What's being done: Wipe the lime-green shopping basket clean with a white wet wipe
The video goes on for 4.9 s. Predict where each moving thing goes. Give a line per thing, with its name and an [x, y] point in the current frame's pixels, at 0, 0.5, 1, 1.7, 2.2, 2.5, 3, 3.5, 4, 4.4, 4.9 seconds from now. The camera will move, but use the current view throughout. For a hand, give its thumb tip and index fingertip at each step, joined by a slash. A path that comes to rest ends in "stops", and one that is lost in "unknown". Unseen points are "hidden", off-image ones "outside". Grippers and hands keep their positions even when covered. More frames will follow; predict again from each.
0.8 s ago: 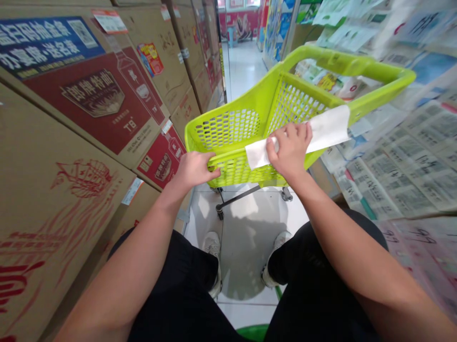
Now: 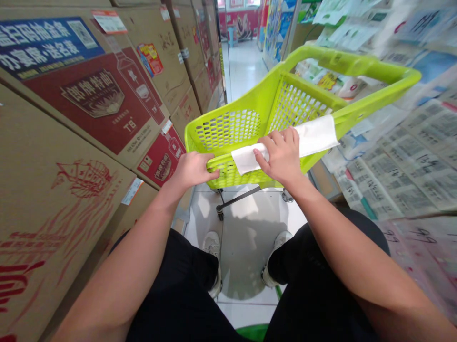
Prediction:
white wet wipe: [287, 144] [291, 144] [311, 136] [290, 145] [310, 136] [266, 154] [262, 154] [272, 152] [289, 144] [301, 142] [298, 143]
left hand: [216, 170]/[210, 166] [216, 170]/[210, 166] [218, 170]/[213, 166] [220, 171]/[214, 166] [219, 170]/[214, 165] [217, 171]/[213, 164] [221, 171]/[215, 160] [218, 169]/[215, 161] [224, 170]/[219, 162] [226, 172]/[221, 166] [224, 172]/[218, 167]
right hand: [254, 150]/[258, 146] [253, 150]/[260, 143] [273, 139]/[276, 137] [258, 150]/[260, 145] [275, 139]/[276, 137] [243, 158]/[240, 150] [240, 165]/[235, 161] [252, 143]/[258, 150] [248, 150]/[246, 150] [262, 137]/[271, 141] [261, 137]/[273, 142]

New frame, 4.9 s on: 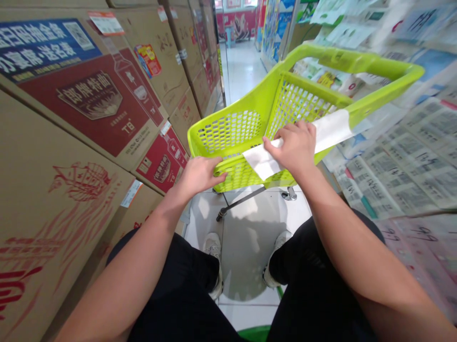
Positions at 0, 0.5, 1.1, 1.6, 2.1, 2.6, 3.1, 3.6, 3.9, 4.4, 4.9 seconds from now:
white wet wipe: [298, 143] [289, 147] [282, 149] [307, 138] [311, 136] [277, 152] [279, 150] [300, 141] [284, 147] [297, 143] [269, 154]
left hand: [224, 173]/[218, 168] [225, 172]/[219, 168] [228, 172]/[223, 166] [228, 172]/[222, 166] [222, 171]/[216, 168] [224, 171]/[217, 167] [225, 170]/[219, 167] [223, 170]/[215, 169] [225, 170]/[218, 168] [226, 170]/[225, 154] [225, 156]/[223, 162]
right hand: [261, 138]/[273, 142] [255, 146]/[264, 145] [252, 149]/[257, 146] [274, 136]/[278, 136] [277, 133]/[284, 137] [249, 158]/[251, 150] [246, 160]/[253, 151] [269, 145]/[276, 141] [252, 154]/[260, 147] [265, 144]/[270, 146] [257, 138]/[260, 143]

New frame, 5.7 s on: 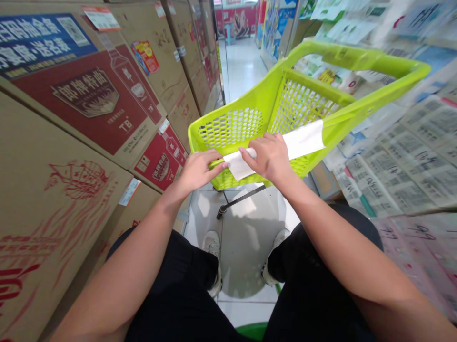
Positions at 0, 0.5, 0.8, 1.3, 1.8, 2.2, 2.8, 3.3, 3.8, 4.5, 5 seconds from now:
white wet wipe: [275, 150] [289, 143] [293, 139] [272, 148] [315, 130] [285, 144] [266, 152] [279, 146] [305, 134] [318, 124] [288, 140]
left hand: [227, 162]/[225, 163] [225, 168]/[219, 166] [224, 168]/[217, 168] [223, 169]/[221, 162] [224, 169]/[218, 166] [220, 169]/[216, 166] [220, 169]/[219, 164] [223, 169]/[219, 165] stops
right hand: [241, 149]/[251, 154] [253, 146]/[257, 148] [263, 140]/[267, 142] [243, 159]/[245, 148] [273, 135]/[278, 125] [258, 144]/[261, 137] [236, 163]/[239, 150] [243, 158]/[249, 142] [275, 133]/[276, 128] [288, 124]/[289, 123] [264, 140]/[267, 127]

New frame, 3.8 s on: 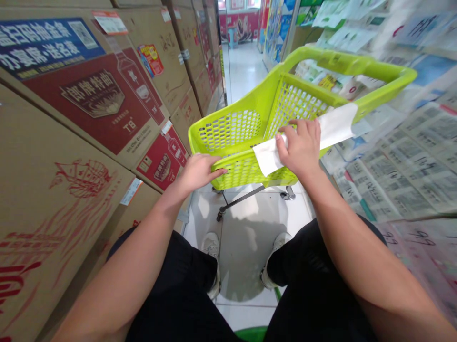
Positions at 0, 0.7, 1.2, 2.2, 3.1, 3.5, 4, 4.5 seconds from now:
white wet wipe: [306, 138] [320, 128] [290, 144] [283, 145] [267, 154] [275, 150] [301, 141] [293, 144]
right hand: [276, 137]/[278, 131] [290, 128]/[290, 127] [266, 143]/[269, 131] [253, 156]/[259, 138] [246, 162]/[246, 144] [249, 160]/[253, 141] [276, 139]/[278, 130] [268, 144]/[271, 133]

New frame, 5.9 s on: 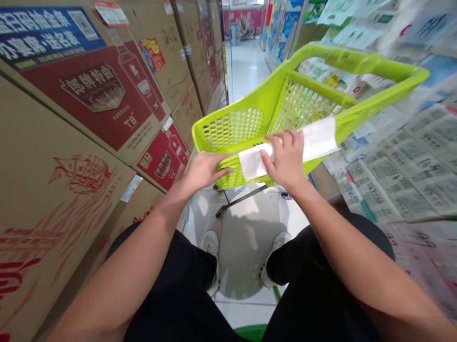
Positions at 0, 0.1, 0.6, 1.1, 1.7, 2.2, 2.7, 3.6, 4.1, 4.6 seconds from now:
white wet wipe: [288, 148] [265, 157] [282, 151] [291, 149] [264, 160] [311, 144] [330, 136] [288, 151] [280, 153] [305, 142]
right hand: [260, 153]/[264, 138] [243, 168]/[244, 148] [258, 155]/[260, 140] [268, 147]/[263, 147] [231, 161]/[240, 160] [279, 137]/[281, 144] [298, 129]/[297, 138] [257, 158]/[258, 152] [250, 165]/[251, 151] [275, 142]/[275, 138]

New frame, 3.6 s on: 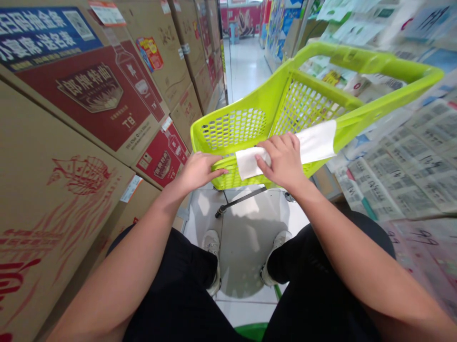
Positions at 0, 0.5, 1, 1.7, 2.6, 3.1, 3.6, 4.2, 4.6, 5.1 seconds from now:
lime-green wheeled shopping basket: [287, 115] [287, 115] [284, 113] [288, 116] [298, 124] [290, 136] [269, 141] [266, 146] [270, 144] [270, 143]
white wet wipe: [287, 149] [279, 152] [305, 140] [277, 152] [289, 158] [318, 153] [300, 176] [312, 189] [283, 204] [276, 193]
left hand: [227, 169]/[218, 168] [227, 169]/[220, 167] [231, 169]/[224, 165] [230, 170]/[226, 166] [249, 173]/[246, 170] [291, 204]/[285, 181] [259, 187]/[241, 183] [280, 205]/[262, 202] [276, 210]/[269, 198] [246, 202]/[243, 188]
right hand: [256, 156]/[258, 150] [249, 164]/[250, 149] [274, 140]/[274, 137] [250, 160]/[252, 147] [266, 155]/[271, 149] [298, 152]/[291, 146] [294, 180]/[292, 170] [320, 187]/[303, 188] [291, 202]/[284, 194] [282, 204]/[286, 198]

